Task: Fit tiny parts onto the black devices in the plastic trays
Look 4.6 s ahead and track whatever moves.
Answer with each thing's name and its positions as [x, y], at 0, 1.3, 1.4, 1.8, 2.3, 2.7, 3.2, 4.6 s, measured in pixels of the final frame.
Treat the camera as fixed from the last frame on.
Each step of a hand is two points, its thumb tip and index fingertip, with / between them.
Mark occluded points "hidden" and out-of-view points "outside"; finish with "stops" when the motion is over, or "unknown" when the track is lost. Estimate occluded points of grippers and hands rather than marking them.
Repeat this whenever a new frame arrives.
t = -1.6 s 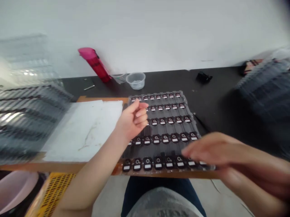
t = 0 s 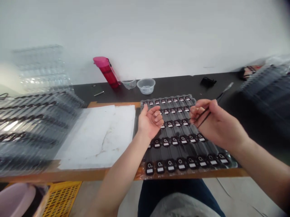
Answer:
black tweezers: [215, 103] [174, 108] [174, 108] [198, 97] [189, 100] [179, 103] [179, 104] [191, 96]
left hand: [147, 104]/[158, 108] [139, 103]/[159, 106] [139, 103]/[159, 106] [149, 101]/[157, 108] unknown
right hand: [208, 101]/[197, 109] [160, 116]/[162, 114] [160, 116]/[161, 114] [180, 101]/[181, 99] [179, 104]/[178, 102] [172, 106]/[170, 106] [171, 107]/[170, 106] [179, 99]/[179, 98]

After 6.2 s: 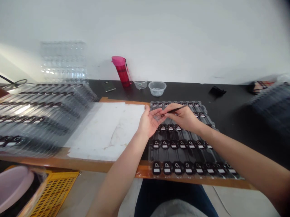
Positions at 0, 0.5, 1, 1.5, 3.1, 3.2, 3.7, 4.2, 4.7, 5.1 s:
black tweezers: [175, 110] [192, 102] [183, 108] [182, 108] [200, 101] [199, 101] [171, 113] [168, 110] stops
left hand: [147, 105]/[162, 108] [153, 106]/[160, 111] [164, 114]/[166, 113] [167, 118]/[168, 116] [169, 111]/[170, 113] [168, 109]/[170, 111] [145, 105]/[155, 106] [146, 103]/[157, 107] stops
right hand: [166, 113]/[163, 114] [179, 105]/[178, 104] [175, 110]/[174, 109] [174, 110]/[173, 110] [188, 102]/[187, 101] [189, 101]/[188, 101] [163, 116]/[160, 115] [161, 113]/[159, 112] [161, 112]/[158, 111] [161, 111]/[159, 109]

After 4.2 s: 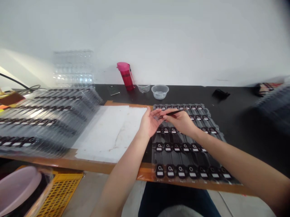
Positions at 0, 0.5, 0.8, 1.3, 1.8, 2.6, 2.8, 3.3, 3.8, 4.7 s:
black tweezers: [171, 113] [171, 112] [172, 111] [176, 109] [177, 108] [184, 108] [181, 110] [177, 110] [177, 110] [185, 106]
left hand: [149, 106]/[160, 110] [150, 106]/[161, 110] [150, 106]/[161, 110] [159, 112]/[161, 113] [160, 113]/[162, 113] unknown
right hand: [164, 116]/[162, 115] [164, 115]/[161, 114] [164, 114]/[162, 112] [167, 110]/[166, 110] [167, 110]/[166, 110] [176, 110]/[175, 109] [174, 112]/[172, 111] [170, 113]/[168, 112] [170, 113]/[168, 112] [176, 107]/[175, 106]

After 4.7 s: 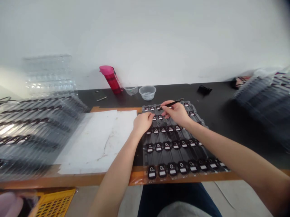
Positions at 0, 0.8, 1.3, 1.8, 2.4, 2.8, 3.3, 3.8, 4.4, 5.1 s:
black tweezers: [170, 105] [154, 111] [154, 110] [157, 109] [153, 113] [152, 114] [151, 115] [151, 115] [154, 113] [155, 112]
left hand: [153, 114]/[153, 117] [132, 108]/[143, 109] [130, 108]/[143, 108] [140, 110]/[140, 112] [148, 115]/[143, 113] [149, 115]/[143, 114] [148, 115]/[143, 114] [149, 116]/[144, 114] [148, 116]/[144, 114] [142, 113]/[142, 114]
right hand: [162, 107]/[161, 106] [147, 114]/[147, 113] [145, 113]/[145, 112] [151, 113]/[150, 112] [150, 117]/[148, 119] [151, 117]/[147, 119] [151, 117]/[146, 119] [150, 118]/[146, 119] [150, 116]/[148, 118] [151, 116]/[148, 116]

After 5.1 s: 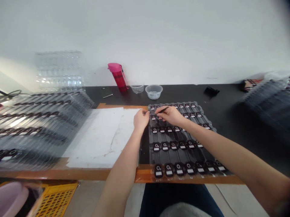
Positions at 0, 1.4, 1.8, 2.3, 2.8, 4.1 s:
left hand: [149, 112]/[147, 113] [152, 115]/[149, 114] [152, 116]/[149, 114] [150, 113]/[150, 113] [153, 109]/[154, 113] unknown

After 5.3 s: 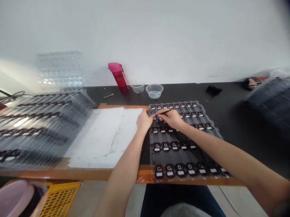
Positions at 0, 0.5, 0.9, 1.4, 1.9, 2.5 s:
black tweezers: [164, 113] [164, 112] [173, 108] [214, 108] [220, 121] [196, 120]
left hand: [155, 115]/[149, 112] [155, 116]/[149, 112] [155, 116]/[149, 112] [148, 107]/[148, 109] [168, 112]/[179, 116] [164, 112]/[176, 116]
right hand: [159, 115]/[157, 116] [159, 115]/[157, 116] [166, 111]/[164, 110] [199, 109]/[197, 107] [204, 124]/[200, 120] [184, 124]/[181, 121]

